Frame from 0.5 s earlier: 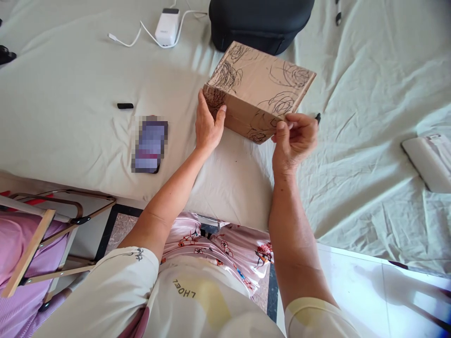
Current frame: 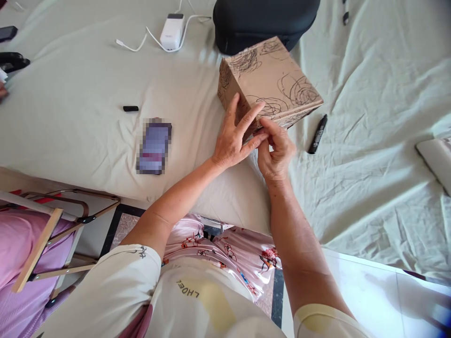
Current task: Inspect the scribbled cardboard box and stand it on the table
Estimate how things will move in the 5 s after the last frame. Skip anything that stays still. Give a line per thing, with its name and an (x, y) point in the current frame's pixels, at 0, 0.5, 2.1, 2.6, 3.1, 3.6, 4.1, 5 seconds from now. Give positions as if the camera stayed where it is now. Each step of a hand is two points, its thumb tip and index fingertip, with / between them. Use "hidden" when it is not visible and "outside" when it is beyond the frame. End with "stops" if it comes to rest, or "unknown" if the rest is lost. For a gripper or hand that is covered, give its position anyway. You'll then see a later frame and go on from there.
scribbled cardboard box: (268, 84) (267, 87) (282, 69) (282, 65) (286, 64) (274, 81) (268, 87) (266, 73)
left hand: (269, 128)/(266, 107) (254, 120)/(258, 106) (234, 106)/(236, 101) (229, 101)/(236, 104) (219, 96)/(232, 111) (212, 102)/(224, 106) (256, 118)/(258, 105) (229, 104)/(236, 90)

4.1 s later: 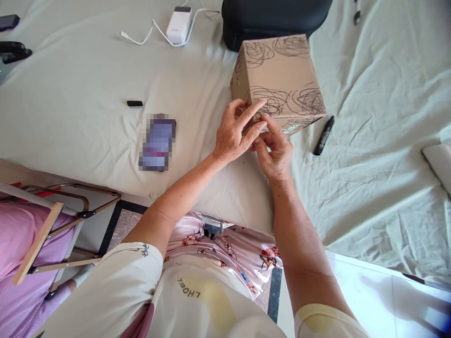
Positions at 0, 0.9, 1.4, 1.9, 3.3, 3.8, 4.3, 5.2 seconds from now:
scribbled cardboard box: (278, 84) (276, 70) (293, 70) (289, 70) (295, 79) (292, 74) (261, 90) (277, 88)
left hand: (264, 117)/(267, 104) (236, 102)/(244, 88) (226, 103)/(237, 98) (233, 106)/(233, 102) unknown
right hand: (253, 137)/(258, 116) (284, 123)/(309, 101) (272, 126)/(291, 103) (256, 133)/(286, 103) (274, 127)/(281, 120) (330, 117)/(327, 119) (274, 133)/(281, 123) unknown

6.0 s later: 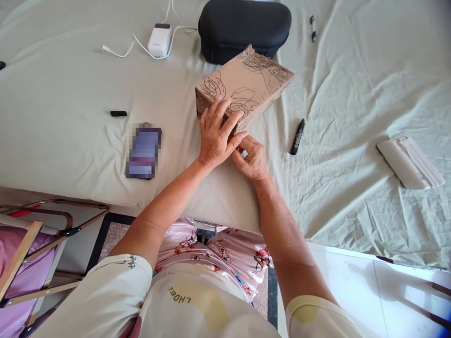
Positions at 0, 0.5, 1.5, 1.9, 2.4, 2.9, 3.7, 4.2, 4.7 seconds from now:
scribbled cardboard box: (243, 90) (246, 91) (248, 94) (248, 93) (256, 106) (258, 101) (251, 94) (251, 89) (259, 84)
left hand: (245, 130)/(242, 114) (230, 125)/(238, 115) (208, 119)/(205, 108) (210, 124)/(204, 124) (214, 116)/(204, 95) (236, 124)/(239, 104) (227, 118)/(215, 93) (223, 124)/(206, 92) (220, 117)/(207, 94)
right hand: (230, 147)/(230, 151) (238, 140)/(238, 118) (271, 127)/(275, 120) (266, 133)/(269, 130) (300, 127)/(310, 110) (269, 126)/(278, 108) (276, 129)/(292, 103) (256, 132)/(289, 107) (275, 129)/(308, 106)

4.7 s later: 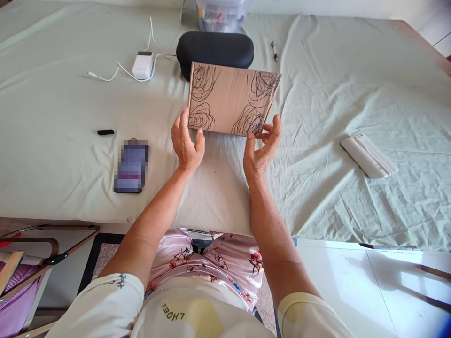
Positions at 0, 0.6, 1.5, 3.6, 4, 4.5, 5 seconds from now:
scribbled cardboard box: (231, 100) (225, 106) (222, 111) (216, 113) (223, 111) (229, 108) (230, 117)
left hand: (200, 129)/(187, 109) (212, 133)/(198, 111) (231, 140)/(221, 121) (163, 117)/(171, 117) (177, 122)/(183, 129) (198, 128)/(182, 103) (201, 130)/(184, 108)
right hand: (250, 136)/(273, 116) (234, 134)/(252, 112) (214, 143)/(221, 122) (253, 134)/(259, 122) (239, 137)/(243, 127) (248, 136)/(273, 112) (262, 136)/(270, 118)

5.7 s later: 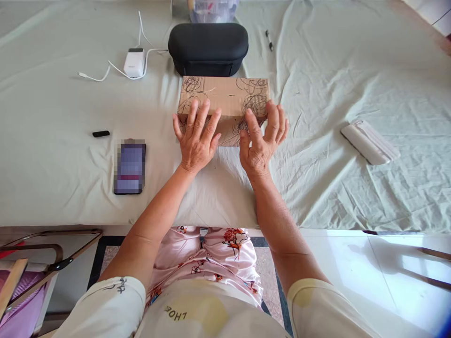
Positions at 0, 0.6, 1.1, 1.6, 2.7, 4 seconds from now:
scribbled cardboard box: (223, 109) (211, 100) (210, 101) (219, 94) (215, 92) (215, 92)
thick black marker: (272, 132) (272, 132) (272, 132) (272, 132) (258, 127) (263, 119)
left hand: (224, 132)/(218, 110) (223, 141)/(216, 113) (205, 131)/(207, 110) (202, 140)/(198, 122) (199, 139)/(197, 140) (195, 137)/(197, 138)
right hand: (241, 129)/(242, 110) (222, 146)/(211, 132) (249, 127)/(244, 118) (232, 143)/(229, 140) (257, 135)/(253, 128) (261, 132)/(255, 124)

